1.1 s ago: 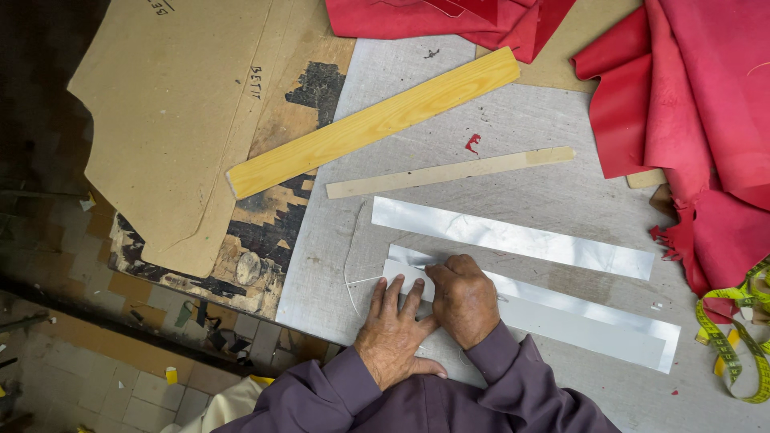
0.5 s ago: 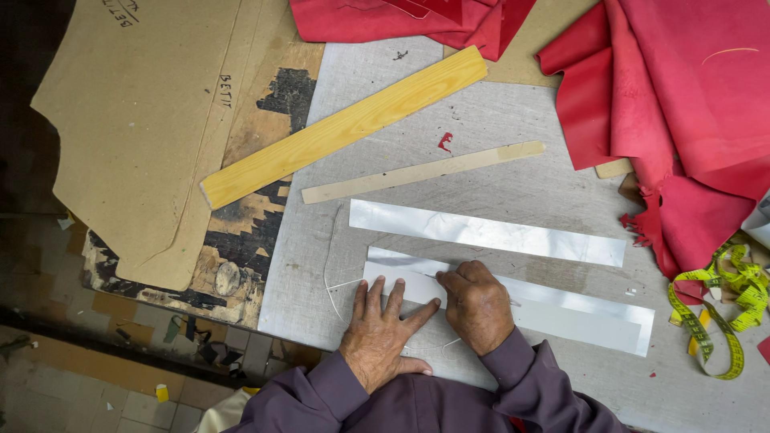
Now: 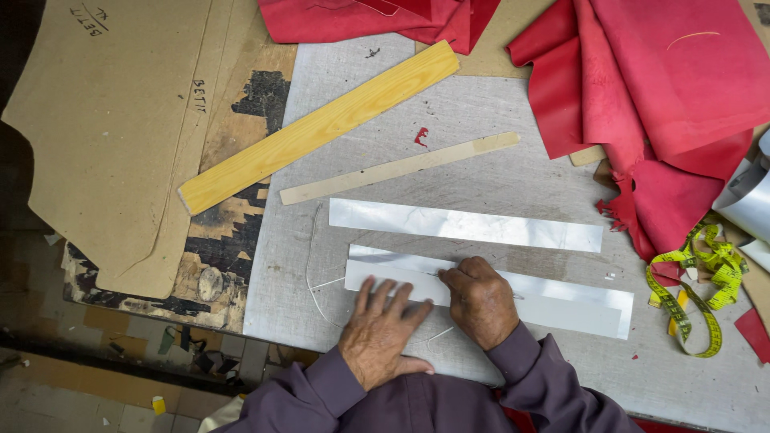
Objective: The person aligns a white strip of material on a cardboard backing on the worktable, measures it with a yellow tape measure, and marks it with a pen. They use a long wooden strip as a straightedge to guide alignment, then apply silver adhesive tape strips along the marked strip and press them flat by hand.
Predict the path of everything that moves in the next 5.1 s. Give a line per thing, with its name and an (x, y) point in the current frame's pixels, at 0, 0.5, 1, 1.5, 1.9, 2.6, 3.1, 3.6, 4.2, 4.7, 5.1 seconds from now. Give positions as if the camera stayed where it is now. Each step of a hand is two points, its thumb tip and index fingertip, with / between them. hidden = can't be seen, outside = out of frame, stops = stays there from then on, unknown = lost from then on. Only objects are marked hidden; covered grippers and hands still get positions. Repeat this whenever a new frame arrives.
thin craft knife with a teal handle: (469, 283) (471, 292) (476, 291) (507, 293) (535, 298) (537, 305) (575, 312) (628, 315) (637, 354) (535, 282) (533, 274)
left hand: (435, 378)/(427, 304) (461, 391)/(458, 329) (477, 401)/(469, 330) (489, 398)/(484, 323) (494, 399)/(502, 318) (521, 402)/(520, 337) (532, 406)/(542, 336) (532, 364)/(537, 327) (567, 376)/(567, 332) (550, 388)/(558, 333) (533, 385)/(545, 330)
right hand: (452, 280)/(443, 273) (450, 301)/(443, 282) (457, 304)/(448, 286) (484, 293)/(475, 282) (511, 300)/(499, 286) (517, 308)/(504, 295) (553, 311)/(540, 299) (611, 326)/(608, 305) (609, 348)/(609, 330) (521, 292)/(528, 277) (533, 284)/(532, 262)

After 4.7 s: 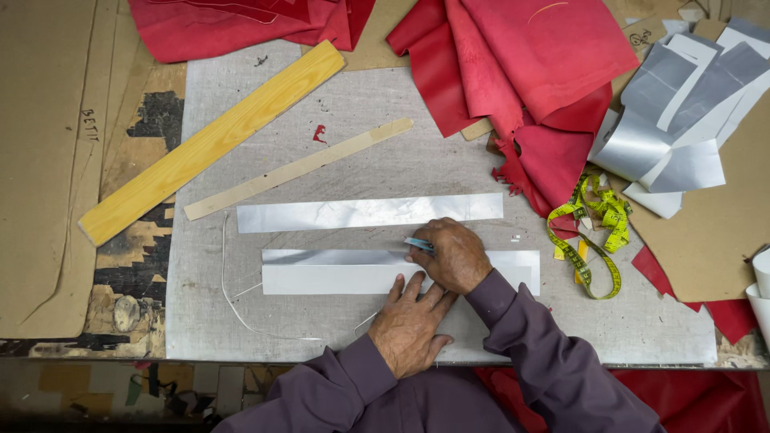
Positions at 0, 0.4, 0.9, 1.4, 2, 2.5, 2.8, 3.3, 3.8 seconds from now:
thin craft knife with a teal handle: (421, 244) (410, 235) (466, 261) (473, 257) (507, 259) (526, 260) (548, 261) (577, 263) (609, 255)
left hand: (448, 344)/(452, 291) (431, 344)/(438, 289) (444, 341)/(444, 288) (460, 347)/(455, 291) (467, 361)/(471, 282) (481, 363)/(492, 278) (491, 363)/(502, 274) (498, 361)/(511, 270) (517, 334)/(511, 274)
right hand: (408, 256)/(415, 242) (411, 245)/(408, 224) (448, 264)/(436, 256) (452, 259)/(441, 251) (493, 265)/(477, 254) (512, 265)/(497, 256) (530, 266)/(519, 257) (561, 269)/(548, 258) (603, 272)/(595, 265)

